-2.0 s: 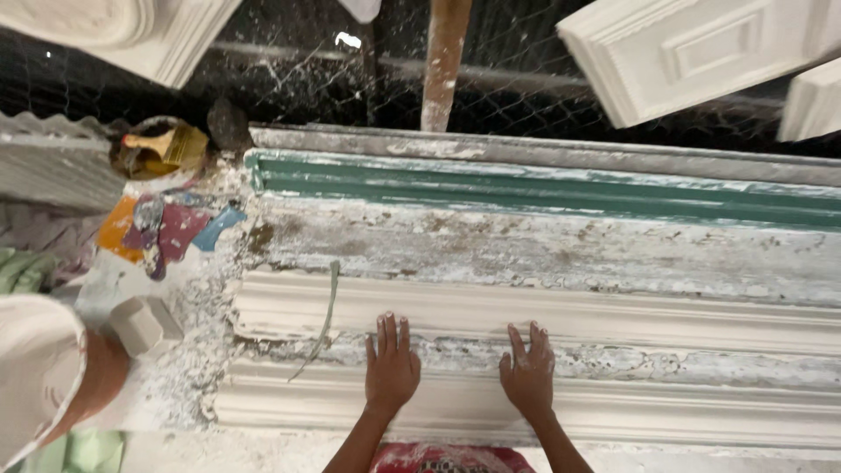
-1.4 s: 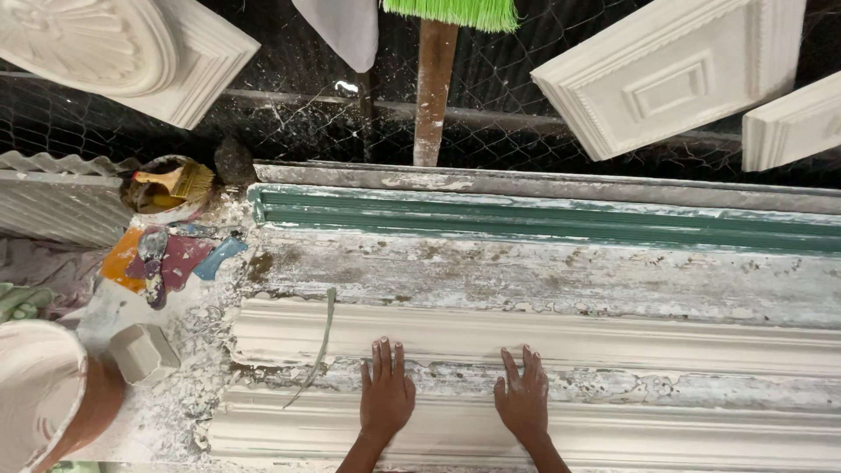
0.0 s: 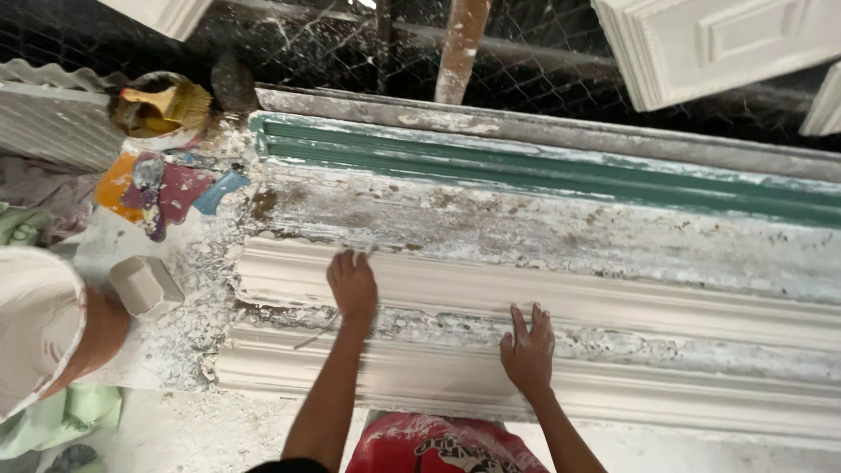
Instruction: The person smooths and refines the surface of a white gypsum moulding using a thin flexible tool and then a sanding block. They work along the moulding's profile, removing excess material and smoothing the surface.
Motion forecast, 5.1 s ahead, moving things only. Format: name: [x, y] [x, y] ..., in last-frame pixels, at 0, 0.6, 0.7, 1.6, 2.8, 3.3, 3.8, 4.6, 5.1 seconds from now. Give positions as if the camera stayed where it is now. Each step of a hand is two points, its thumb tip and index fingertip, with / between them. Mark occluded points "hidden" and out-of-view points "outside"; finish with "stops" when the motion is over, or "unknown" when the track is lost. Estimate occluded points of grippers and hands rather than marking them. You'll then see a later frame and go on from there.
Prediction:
pale green plastic twine strip: [331, 319] [487, 319] [486, 320] [483, 360] [530, 351] [719, 336] [557, 343] [541, 348] [779, 344]
thin green twine strand: hidden hidden hidden hidden hidden [487, 315] [503, 316] [582, 308] [582, 308]
left hand: [364, 254]/[360, 249] [482, 327]/[482, 323] [484, 329]/[481, 325] [486, 334]/[489, 332] [526, 320]/[522, 310] [440, 283]/[440, 281] [452, 252]/[442, 235] [544, 319]/[538, 310] [433, 271]/[427, 270]
right hand: [508, 330]/[515, 300] [491, 322]/[492, 318] [492, 325]/[494, 320] [501, 333]/[497, 329] [528, 318]/[530, 317] [739, 337]/[728, 344] [596, 304]/[584, 301] [544, 318]/[544, 317] outside

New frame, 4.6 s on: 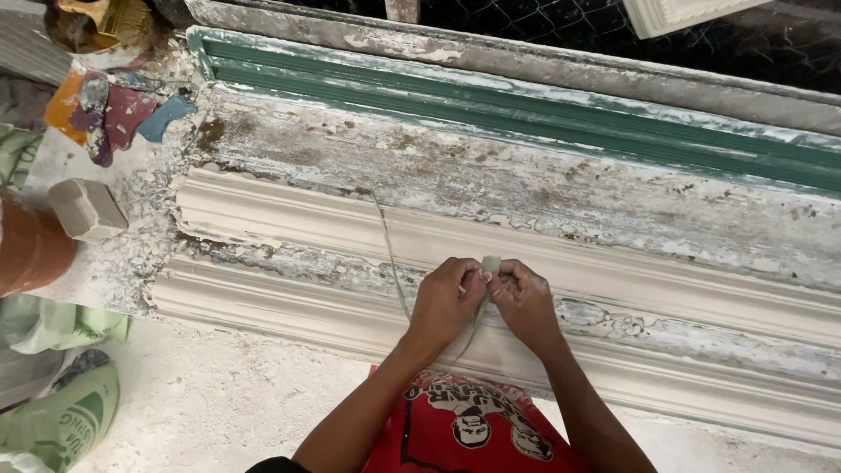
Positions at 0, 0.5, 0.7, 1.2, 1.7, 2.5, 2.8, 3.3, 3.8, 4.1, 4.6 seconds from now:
pale green plastic twine strip: [481, 310] [746, 333] [615, 295] [486, 298] [492, 284] [553, 288] [506, 273] [516, 313] [481, 337] [482, 299] [489, 280]
thin green twine strand: hidden [422, 243] [436, 241] [451, 242] stops
left hand: [481, 279]/[477, 269] [384, 219]/[381, 217] [391, 207]/[386, 197] [481, 273]/[484, 264] [486, 278]/[483, 264] [404, 215]/[397, 194] [502, 311]/[501, 297] [491, 337]/[511, 330] [492, 343]/[505, 334] [476, 298]/[486, 310] [479, 308]/[486, 318]
right hand: [486, 278]/[489, 277] [834, 352]/[809, 362] [661, 279]/[650, 290] [496, 277]/[495, 278] [492, 275]/[496, 274] [593, 265]/[590, 270] [526, 254]/[514, 259] [529, 259]/[532, 275] [521, 266]/[514, 278] [505, 275]/[494, 282] [500, 273]/[481, 272]

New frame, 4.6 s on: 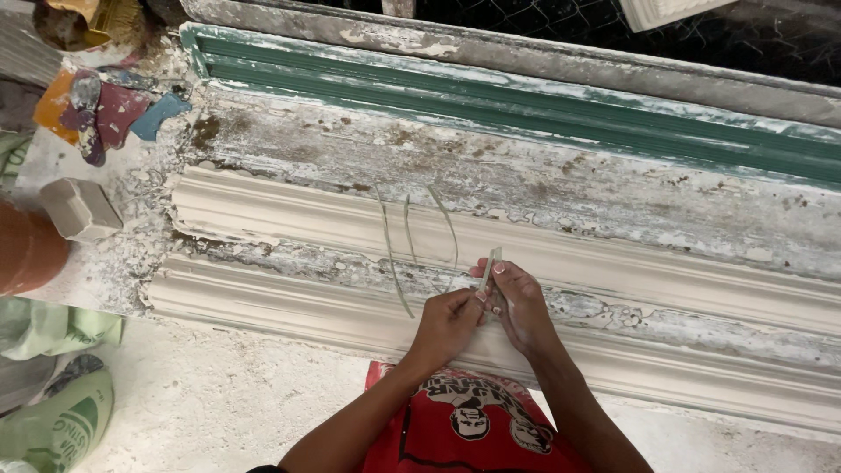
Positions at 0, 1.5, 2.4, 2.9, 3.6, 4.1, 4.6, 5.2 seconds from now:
pale green plastic twine strip: [489, 273] [500, 269] [449, 298] [400, 316] [388, 318] [369, 289] [371, 271] [376, 288]
left hand: [479, 302]/[486, 311] [465, 286]/[470, 288] [423, 328]/[422, 324] [383, 318]/[391, 315] [377, 304]/[378, 304] [354, 287]/[366, 278] [365, 267]/[371, 274] [370, 290]/[374, 283]
right hand: [500, 267]/[481, 266] [470, 282]/[457, 273] [442, 319]/[441, 326] [409, 319]/[407, 318] [394, 313]/[404, 313] [386, 285]/[384, 279] [376, 279]/[379, 264] [387, 280]/[386, 278]

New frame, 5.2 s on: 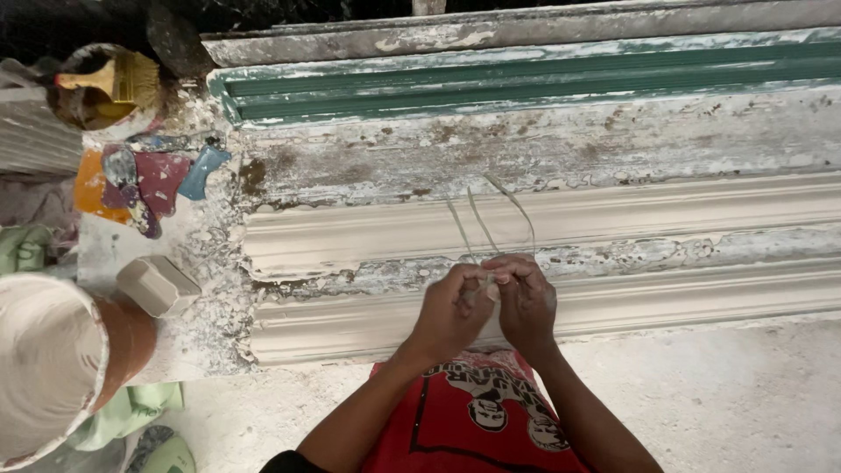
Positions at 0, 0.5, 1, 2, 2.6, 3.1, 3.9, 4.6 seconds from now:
pale green plastic twine strip: [491, 284] [501, 286] [507, 289] [487, 282] [478, 285] [460, 286] [445, 275] [446, 272]
left hand: [490, 288]/[490, 280] [487, 288]/[486, 276] [494, 295]/[496, 312] [476, 285]/[483, 285] [478, 309]/[478, 309] [433, 270]/[444, 278] [429, 259]/[429, 253] [440, 249]/[438, 245]
right hand: [497, 274]/[497, 273] [517, 264]/[514, 258] [516, 291]/[511, 309] [502, 283]/[505, 289] [494, 265]/[496, 267] [481, 276]/[484, 276] [468, 291]/[474, 293] [475, 275]/[480, 276]

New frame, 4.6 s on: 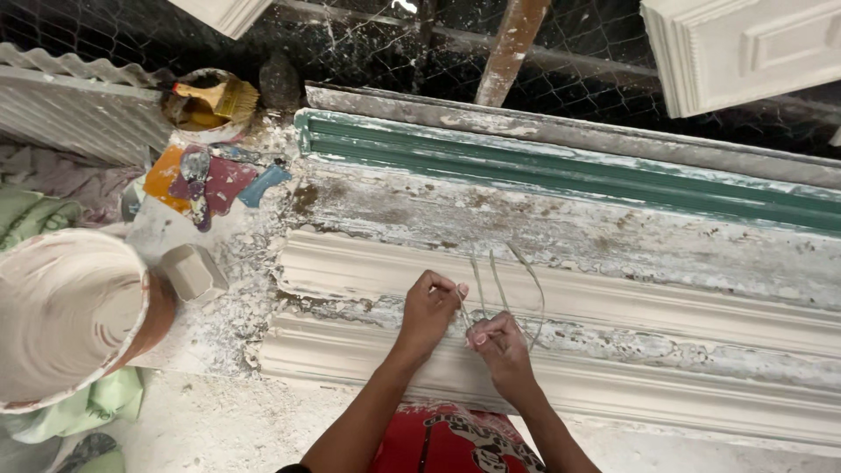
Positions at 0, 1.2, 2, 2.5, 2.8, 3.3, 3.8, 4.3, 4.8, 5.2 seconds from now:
pale green plastic twine strip: [465, 314] [496, 339] [441, 273] [439, 255] stops
thin green twine strand: [480, 288] [480, 288] [480, 288] [457, 281] [458, 279] [484, 312] [494, 311] [484, 332] [494, 294] [502, 296]
left hand: [461, 295]/[459, 291] [484, 346]/[483, 347] [438, 282]/[442, 283] [453, 298]/[453, 295] [445, 286]/[459, 293] [476, 313]/[480, 317] [484, 319]/[482, 323] [465, 324]/[476, 311] [461, 310]/[463, 313] [466, 324]/[462, 327]
right hand: [486, 327]/[491, 330] [512, 330]/[516, 329] [486, 331]/[493, 324] [479, 355]/[477, 353] [501, 342]/[490, 332] [515, 307]/[502, 312] [500, 311]/[481, 307] [480, 327]/[474, 335] [508, 318]/[498, 302] [474, 316]/[459, 313]

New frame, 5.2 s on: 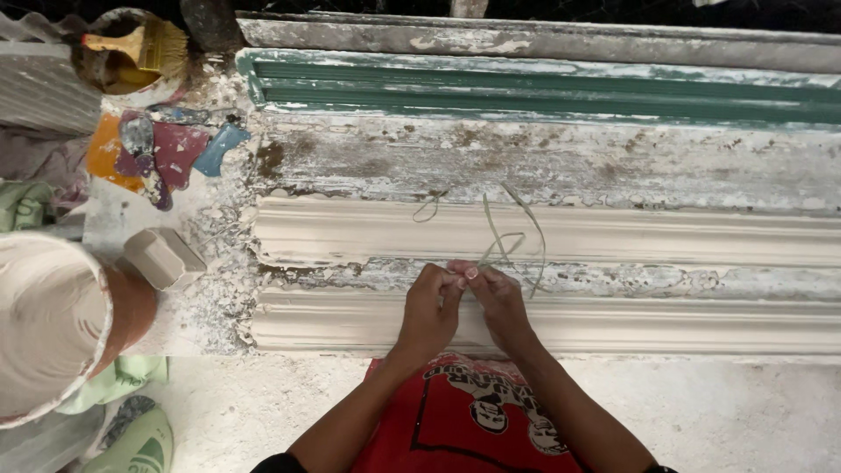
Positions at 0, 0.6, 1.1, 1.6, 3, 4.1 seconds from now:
thin green twine strand: [497, 251] [408, 265] [473, 284] [477, 268] [483, 281] [503, 275]
left hand: [461, 283]/[457, 285] [438, 314]/[433, 306] [489, 331]/[487, 322] [469, 273]/[473, 275] [483, 290]/[490, 285] [502, 290]/[497, 276]
right hand: [470, 272]/[454, 269] [429, 279]/[424, 287] [481, 294]/[484, 296] [476, 266]/[476, 260] [495, 285]/[488, 274] [514, 260]/[507, 256]

